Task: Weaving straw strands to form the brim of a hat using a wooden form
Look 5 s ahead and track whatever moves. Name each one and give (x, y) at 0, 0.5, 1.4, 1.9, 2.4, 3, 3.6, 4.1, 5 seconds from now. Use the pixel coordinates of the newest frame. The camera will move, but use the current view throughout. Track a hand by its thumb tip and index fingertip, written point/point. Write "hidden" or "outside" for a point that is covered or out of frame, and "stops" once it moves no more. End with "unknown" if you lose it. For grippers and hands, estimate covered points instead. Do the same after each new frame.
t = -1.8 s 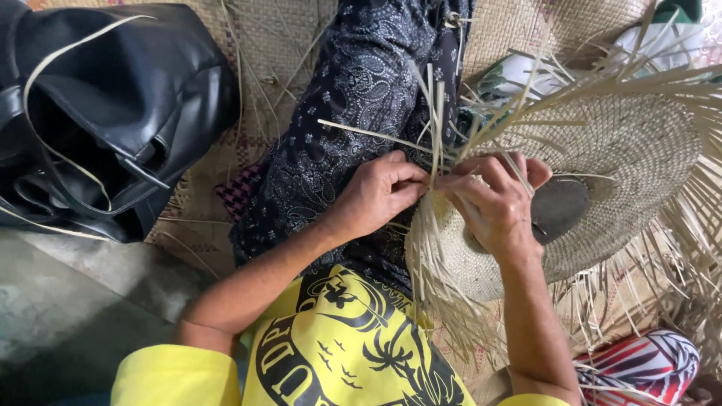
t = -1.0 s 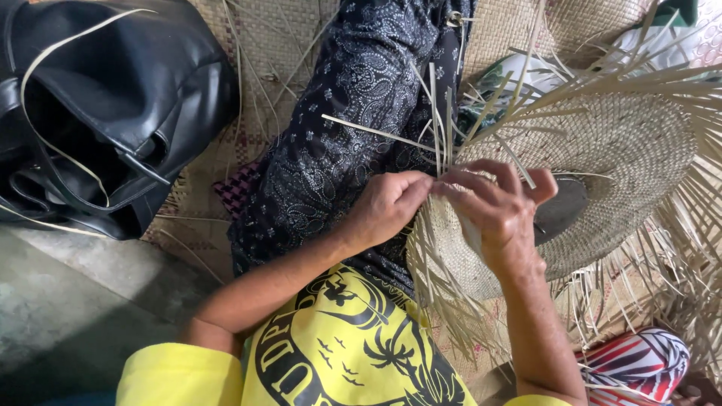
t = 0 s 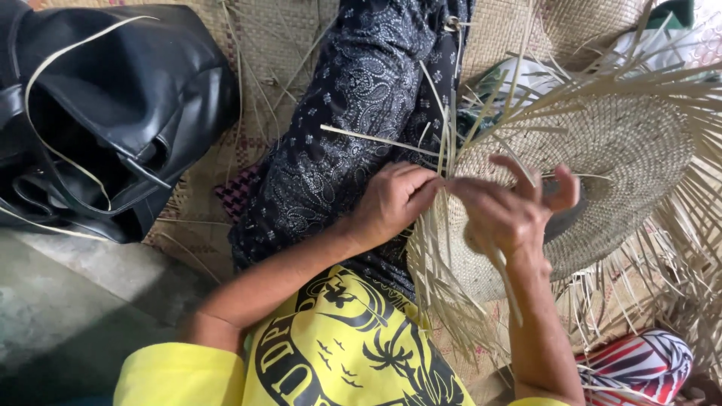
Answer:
left hand: (437, 185)/(438, 185) (456, 186)/(442, 192) (448, 182)/(442, 196) (448, 187)/(455, 174) (464, 183)/(451, 173) (438, 182)/(437, 181) (429, 176)/(432, 173) (440, 186)/(439, 197) (446, 189)/(443, 184)
right hand: (457, 180)/(448, 185) (449, 191)/(451, 186) (461, 212)/(450, 210) (453, 181)/(450, 176) (414, 267)/(406, 263) (448, 188)/(445, 176) (449, 178)/(451, 173) (459, 185)/(448, 183) (456, 170)/(455, 163)

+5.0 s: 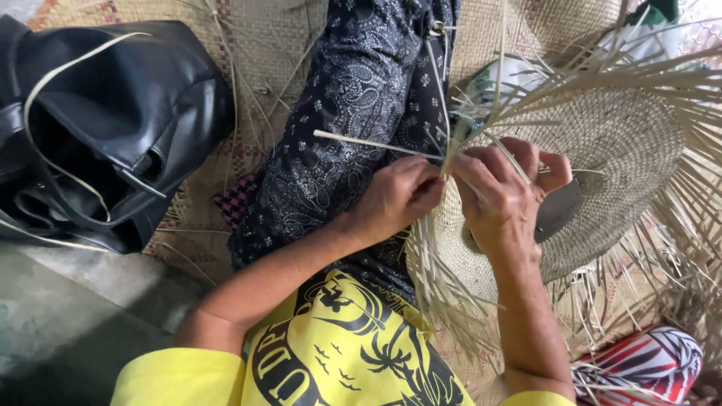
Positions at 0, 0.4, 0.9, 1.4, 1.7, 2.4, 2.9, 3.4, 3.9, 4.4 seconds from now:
left hand: (439, 188)/(436, 183) (441, 177)/(438, 185) (440, 183)/(439, 176) (446, 180)/(445, 175) (462, 181)/(448, 184) (428, 182)/(434, 180) (430, 176)/(434, 173) (439, 184)/(437, 181) (439, 173)/(443, 180) (445, 177)/(443, 173)
right hand: (447, 167)/(445, 160) (454, 185)/(440, 187) (458, 162)/(456, 169) (459, 175)/(456, 173) (429, 226)/(428, 224) (442, 174)/(442, 169) (447, 174)/(444, 170) (452, 156)/(442, 155) (448, 190)/(442, 189) (455, 158)/(452, 156)

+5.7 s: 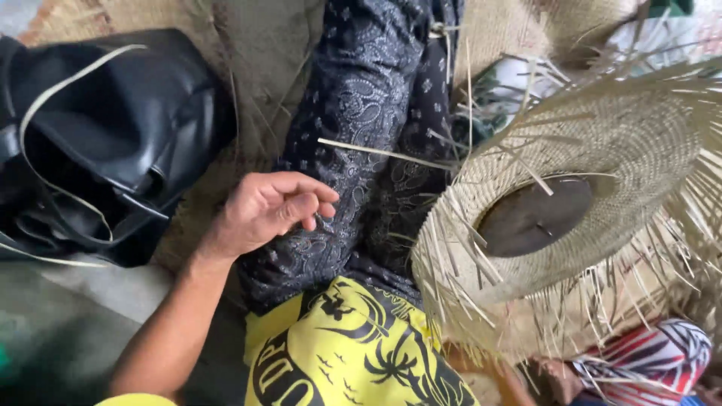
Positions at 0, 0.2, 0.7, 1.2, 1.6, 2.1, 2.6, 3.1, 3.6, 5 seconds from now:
woven straw hat: (558, 197) (558, 197) (554, 179) (549, 170) (538, 164) (533, 159) (511, 134) (521, 163) (527, 164) (535, 165)
left hand: (312, 208)/(331, 199) (346, 205)/(360, 199) (444, 191)/(444, 192) (449, 187)/(443, 187) (451, 187)/(449, 173) (449, 215)/(450, 178) (414, 218)/(425, 178) (433, 184)/(430, 181) (433, 189)/(433, 183) (447, 196)/(445, 184)
right hand: (463, 329)/(454, 345) (480, 358)/(482, 340) (458, 217)/(457, 218) (463, 212)/(448, 214) (449, 183)/(452, 174) (468, 325)/(410, 312) unknown

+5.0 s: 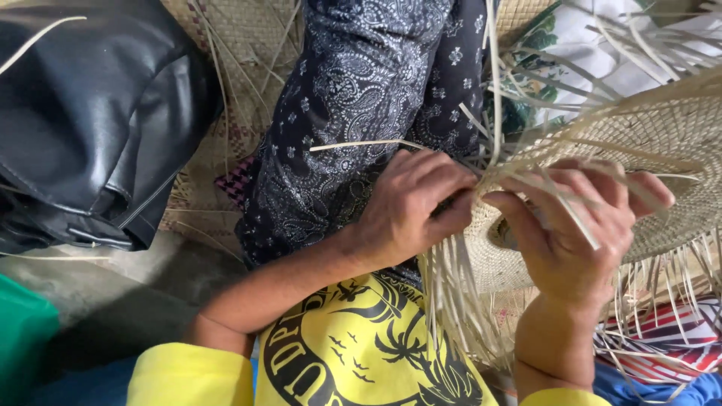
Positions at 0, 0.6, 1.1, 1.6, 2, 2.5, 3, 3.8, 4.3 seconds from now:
woven straw hat: (604, 186) (613, 185) (606, 181) (604, 180) (600, 175) (597, 176) (597, 176) (613, 175) (610, 174)
left hand: (473, 200)/(472, 189) (480, 195)/(475, 188) (468, 192)/(470, 184) (478, 204)/(474, 203) (466, 194)/(462, 189) (456, 203)/(465, 187) (461, 194)/(464, 188) (468, 197)/(474, 184) (476, 197)/(480, 175)
right hand: (490, 184)/(502, 183) (499, 184)/(500, 177) (496, 175)/(484, 167) (496, 224)/(493, 228) (546, 224)/(553, 226) (475, 194)/(485, 187) (479, 198)/(479, 203) (488, 189)/(493, 179) (479, 220)/(473, 228)

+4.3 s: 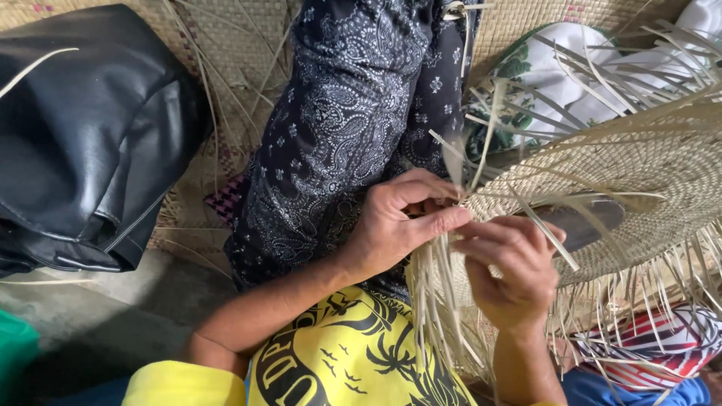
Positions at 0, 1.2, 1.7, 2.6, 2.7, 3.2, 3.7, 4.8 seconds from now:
woven straw hat: (581, 201) (574, 198) (574, 198) (572, 198) (573, 199) (572, 196) (566, 198) (588, 203)
left hand: (460, 222)/(462, 201) (441, 201)/(444, 195) (436, 210)/(447, 203) (464, 220)/(458, 208) (459, 220)/(454, 215) (457, 217)/(453, 213) (461, 206)/(452, 209) (441, 195)/(450, 186)
right hand: (465, 241)/(458, 249) (502, 216)/(511, 210) (454, 207)/(468, 186) (473, 199)/(476, 196) (469, 199)/(473, 191) (461, 222)/(459, 213) (484, 275)/(489, 280) (495, 219)/(521, 216)

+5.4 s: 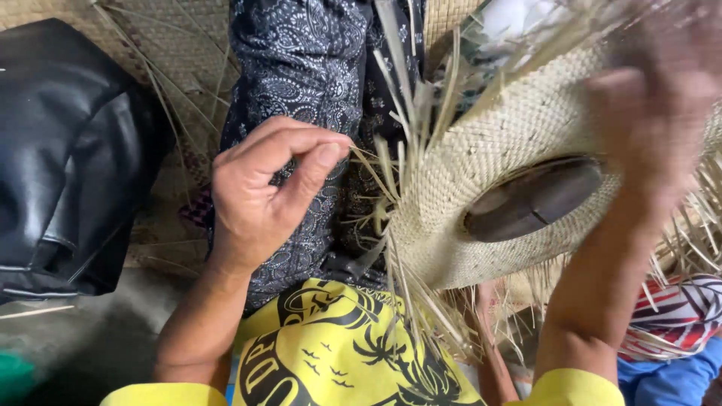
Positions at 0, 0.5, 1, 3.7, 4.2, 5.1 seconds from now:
woven straw hat: (547, 169) (545, 165) (564, 170) (546, 168) (568, 153) (640, 153)
dark wooden hat form: (532, 200) (532, 200) (532, 200) (575, 186) (579, 168) (633, 234)
left hand: (341, 152)/(343, 143) (321, 160)/(325, 153) (308, 149)/(318, 145) unknown
right hand: (592, 68)/(628, 28) (567, 210)/(615, 200) (663, 215)/(670, 232) (543, 200)/(518, 219) (543, 184)/(532, 213) (632, 297)/(607, 297)

